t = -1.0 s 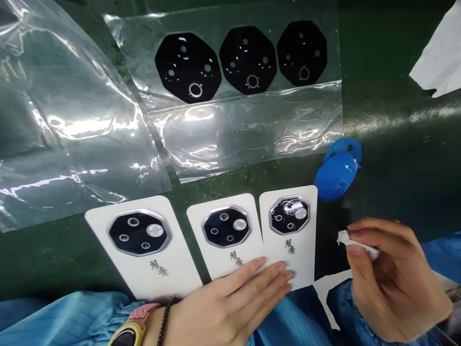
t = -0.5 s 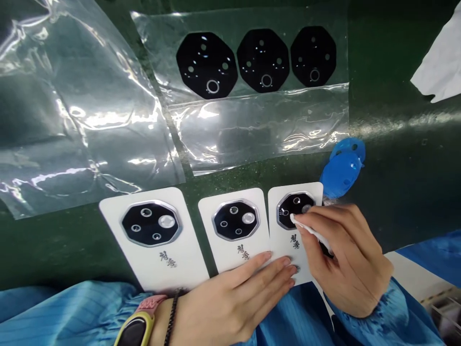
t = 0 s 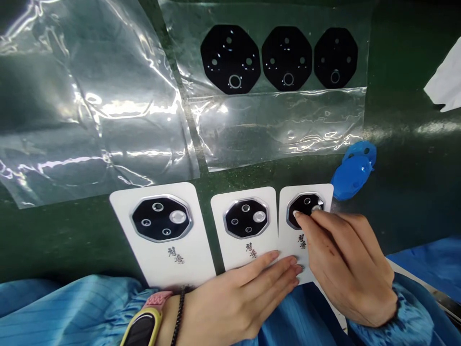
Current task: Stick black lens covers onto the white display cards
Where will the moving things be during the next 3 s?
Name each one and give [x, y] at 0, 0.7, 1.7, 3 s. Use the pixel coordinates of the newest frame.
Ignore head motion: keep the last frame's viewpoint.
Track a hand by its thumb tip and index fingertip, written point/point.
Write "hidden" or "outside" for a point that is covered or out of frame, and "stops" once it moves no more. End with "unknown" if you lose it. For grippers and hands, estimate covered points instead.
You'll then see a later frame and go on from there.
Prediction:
small folded white wipe: [317, 210] [339, 237] [379, 220] hidden
right hand: [307, 230]/[297, 220] [331, 224]/[317, 226] [358, 219]/[345, 213] unknown

